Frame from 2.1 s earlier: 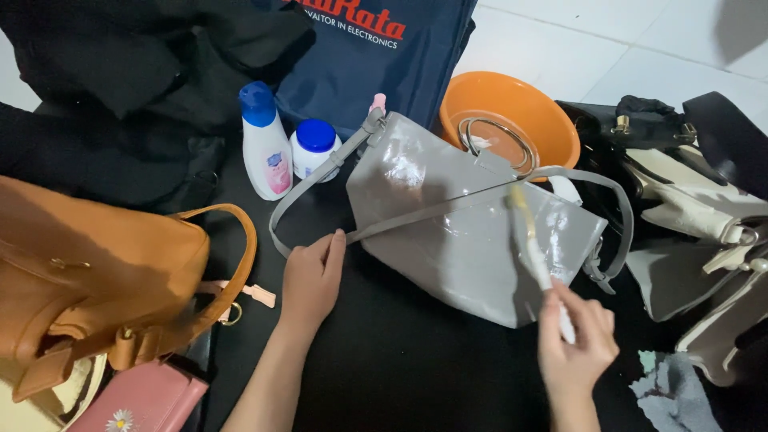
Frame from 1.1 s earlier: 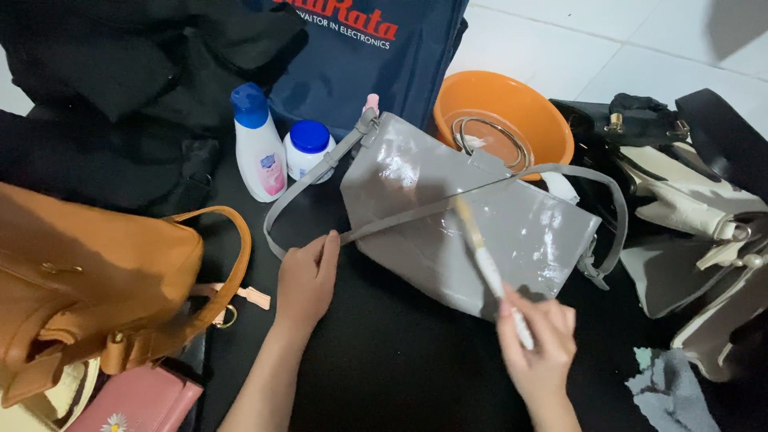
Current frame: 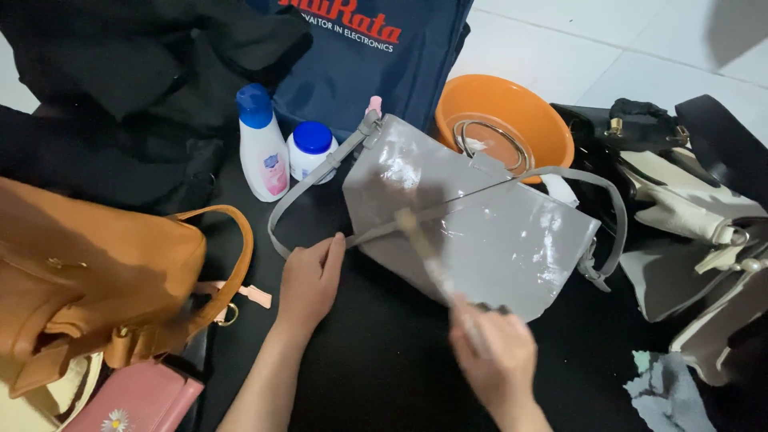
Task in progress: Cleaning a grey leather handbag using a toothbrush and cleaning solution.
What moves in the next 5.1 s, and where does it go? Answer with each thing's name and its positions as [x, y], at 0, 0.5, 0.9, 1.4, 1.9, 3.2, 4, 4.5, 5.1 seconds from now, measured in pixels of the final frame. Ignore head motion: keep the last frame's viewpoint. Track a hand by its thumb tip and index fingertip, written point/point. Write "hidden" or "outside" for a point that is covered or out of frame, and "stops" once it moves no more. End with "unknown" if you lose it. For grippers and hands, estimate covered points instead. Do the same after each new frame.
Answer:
white and tan toothbrush: [442, 281] [476, 265] [493, 262] [454, 283] [447, 282] [442, 303] [506, 270] [470, 300] [461, 294]
left hand: [342, 238]/[332, 277] [346, 240]/[342, 277] [351, 242]/[349, 275] [347, 241]/[348, 272] [362, 253]/[361, 266] [367, 262]/[361, 266] [368, 262]/[361, 266] [365, 258]/[360, 258] [364, 255]/[359, 255]
right hand: [460, 314]/[452, 301] [480, 310]/[486, 298] [495, 306]/[498, 292] [485, 321]/[493, 302] [468, 323]/[470, 302] [460, 348]/[460, 316] [522, 315]/[521, 299] [492, 346]/[495, 313] [480, 346]/[478, 315]

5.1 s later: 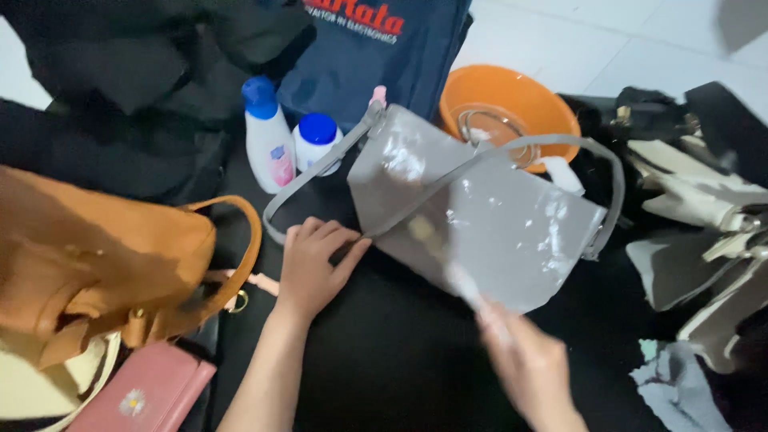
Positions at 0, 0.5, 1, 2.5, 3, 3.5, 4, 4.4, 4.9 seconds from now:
white and tan toothbrush: [463, 283] [466, 240] [459, 251] [668, 344] [661, 333] [571, 221] [479, 226] [474, 246] [482, 254]
right hand: [483, 334]/[480, 303] [481, 276]/[481, 269] [474, 287]/[477, 271] [652, 363]/[642, 354] [643, 353]/[622, 358] [545, 282]/[532, 280] [502, 260]/[504, 250] [497, 267]/[506, 262] [490, 278]/[488, 279]

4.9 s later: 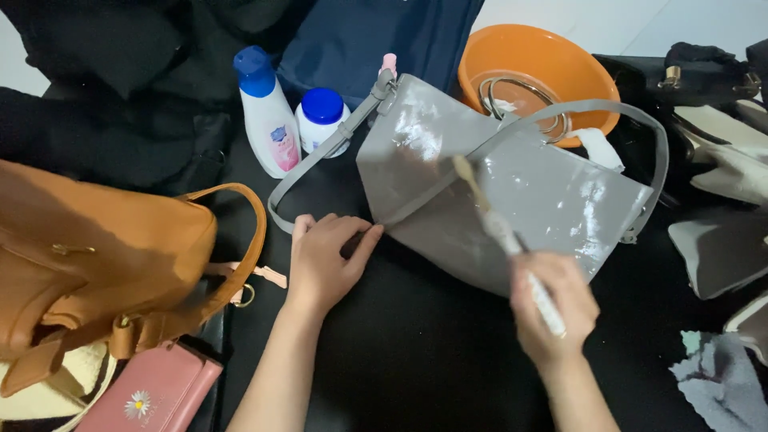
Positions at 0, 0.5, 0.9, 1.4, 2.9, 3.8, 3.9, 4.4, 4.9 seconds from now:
white and tan toothbrush: [509, 242] [494, 243] [507, 239] [478, 283] [467, 253] [499, 248] [489, 248] [471, 263] [502, 238]
left hand: [379, 229]/[372, 241] [384, 245]/[366, 238] [361, 231]/[353, 230] [352, 213]/[350, 214] [348, 215]/[351, 240] stops
right hand: [517, 269]/[515, 270] [508, 262]/[493, 252] [509, 264]/[499, 248] [492, 303]/[478, 297] [477, 273]/[477, 266] [507, 267]/[506, 269] [501, 276]/[499, 274] [488, 281]/[483, 275] [507, 267]/[506, 254]

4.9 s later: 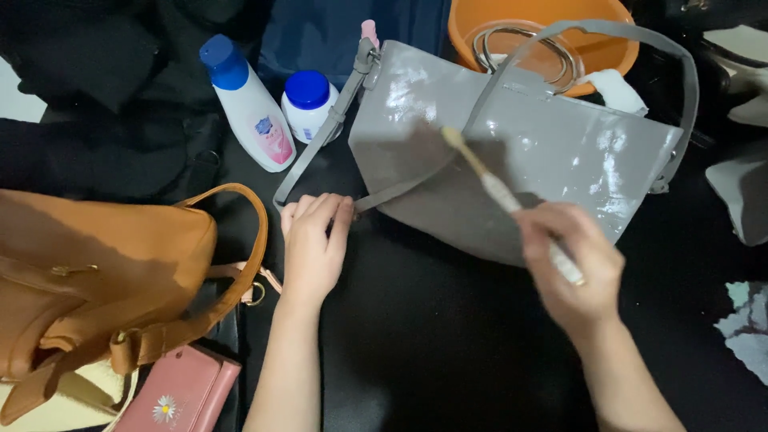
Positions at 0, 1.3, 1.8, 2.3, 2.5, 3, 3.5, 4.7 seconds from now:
white and tan toothbrush: [510, 204] [472, 214] [480, 208] [480, 206] [480, 205] [479, 203] [474, 201] [444, 225]
left hand: [347, 198]/[356, 223] [350, 197]/[340, 199] [351, 204]/[338, 194] [347, 203]/[341, 199] [345, 203]/[340, 199] [342, 201]/[340, 206] [348, 202]/[346, 214] [347, 201]/[348, 227]
right hand: [518, 235]/[516, 221] [477, 246]/[465, 230] [488, 232]/[475, 223] [495, 236]/[481, 222] [495, 236]/[481, 221] [490, 239]/[480, 221] [475, 244]/[474, 223] [459, 258]/[449, 240]

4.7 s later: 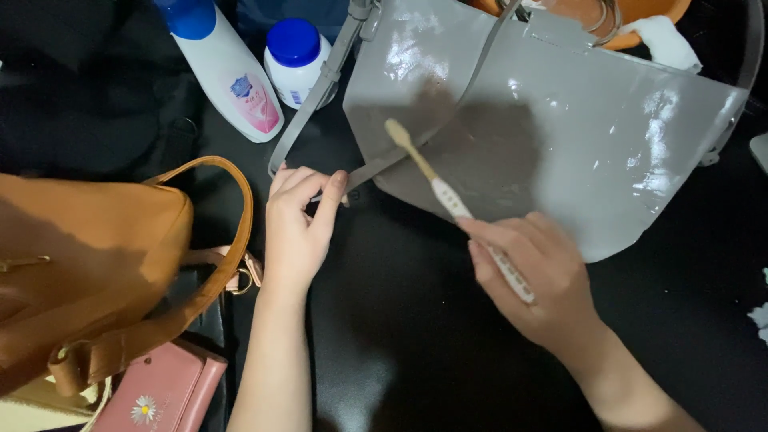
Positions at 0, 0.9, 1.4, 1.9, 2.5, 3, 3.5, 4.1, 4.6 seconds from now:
white and tan toothbrush: [457, 208] [465, 207] [459, 218] [526, 184] [448, 230] [480, 206] [494, 200] [487, 202] [526, 263]
left hand: [343, 178]/[345, 207] [344, 176]/[345, 209] [341, 178]/[343, 211] [344, 178]/[345, 204] [341, 174]/[344, 199] [343, 176]/[337, 207] [333, 173]/[326, 215] [320, 170]/[314, 218] [320, 167]/[321, 212]
right hand: [473, 246]/[462, 225] [486, 246]/[478, 227] [480, 249]/[471, 234] [532, 226]/[526, 211] [476, 258]/[467, 241] [503, 243]/[496, 228] [516, 239]/[509, 226] [513, 244]/[509, 228] [518, 311]/[520, 281]

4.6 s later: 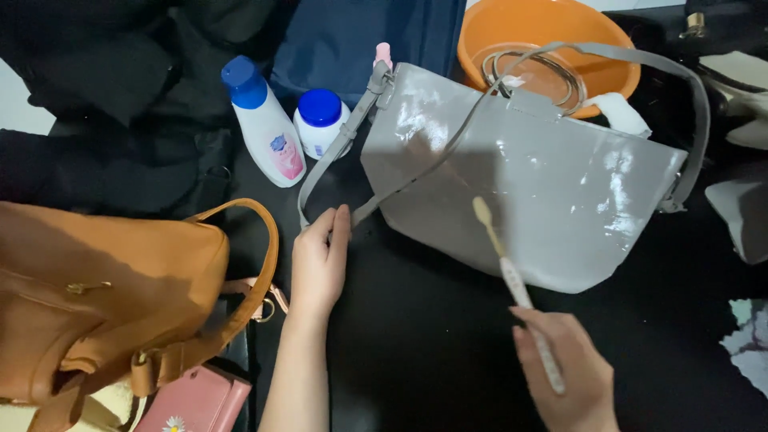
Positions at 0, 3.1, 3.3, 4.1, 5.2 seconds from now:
white and tan toothbrush: [520, 293] [480, 306] [480, 306] [518, 320] [434, 159]
left hand: [343, 208]/[342, 247] [337, 210]/[338, 243] [334, 211]/[337, 243] [307, 215]/[303, 198] [309, 220]/[317, 212]

